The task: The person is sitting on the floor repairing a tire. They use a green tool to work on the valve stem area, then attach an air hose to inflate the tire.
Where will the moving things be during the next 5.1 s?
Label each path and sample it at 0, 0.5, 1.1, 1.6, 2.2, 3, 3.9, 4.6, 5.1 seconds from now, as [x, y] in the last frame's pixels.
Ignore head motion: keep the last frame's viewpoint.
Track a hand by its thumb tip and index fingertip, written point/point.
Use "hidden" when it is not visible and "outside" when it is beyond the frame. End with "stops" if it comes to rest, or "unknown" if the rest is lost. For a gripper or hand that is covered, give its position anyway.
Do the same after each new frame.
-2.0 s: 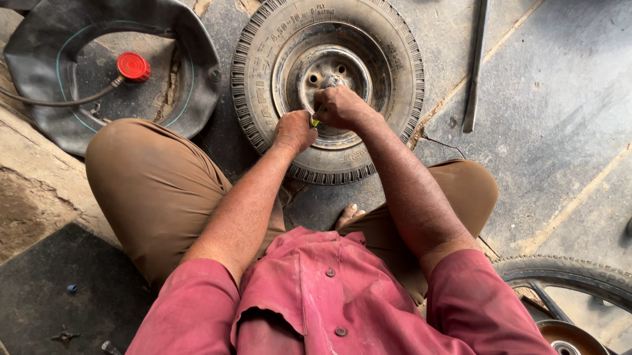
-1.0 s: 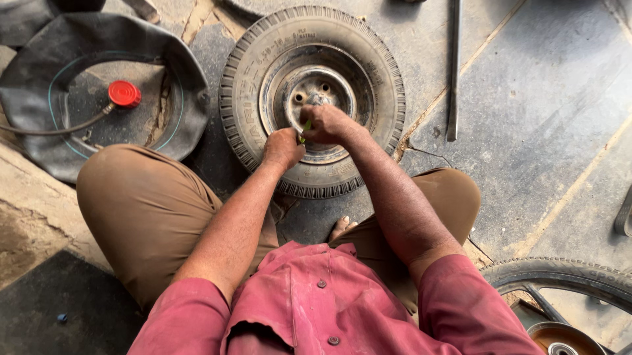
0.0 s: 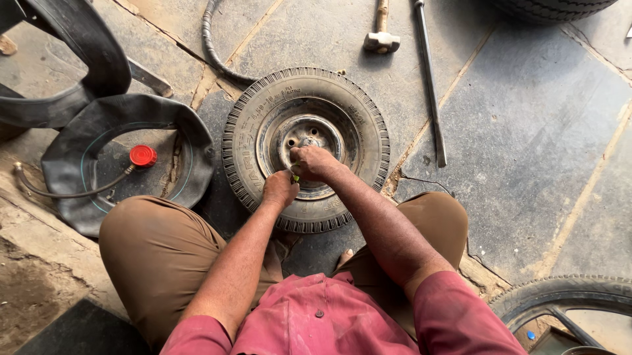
small green valve tool: [295, 176] [298, 150] [344, 164] hidden hidden hidden hidden hidden hidden
left hand: [295, 185]/[292, 182] [273, 152]/[274, 148] [297, 151]/[302, 150] [301, 137]/[311, 148] [295, 146]/[299, 154] [307, 177]/[300, 174] [303, 172]/[304, 172] stops
right hand: [295, 168]/[296, 159] [296, 149]/[295, 137] [328, 141]/[325, 141] [303, 166]/[304, 162] [314, 175]/[313, 173] [305, 175]/[311, 174] [314, 166]/[310, 162] [310, 145]/[304, 143] [305, 154]/[310, 147]

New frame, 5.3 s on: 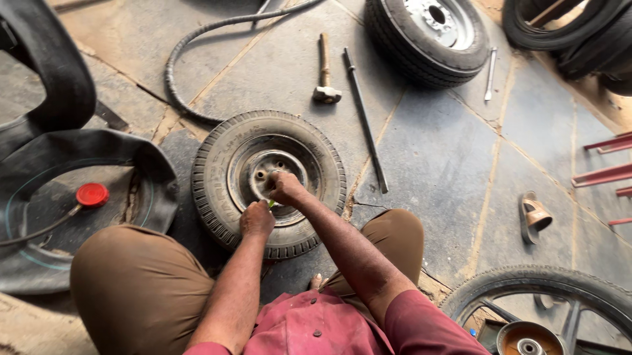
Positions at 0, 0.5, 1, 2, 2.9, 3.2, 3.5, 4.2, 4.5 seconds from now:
left hand: [266, 212]/[266, 208] [265, 212]/[265, 208] [270, 210]/[264, 209] [272, 206]/[264, 200] [271, 204]/[265, 200] [272, 205]/[267, 201] [273, 205]/[267, 195] stops

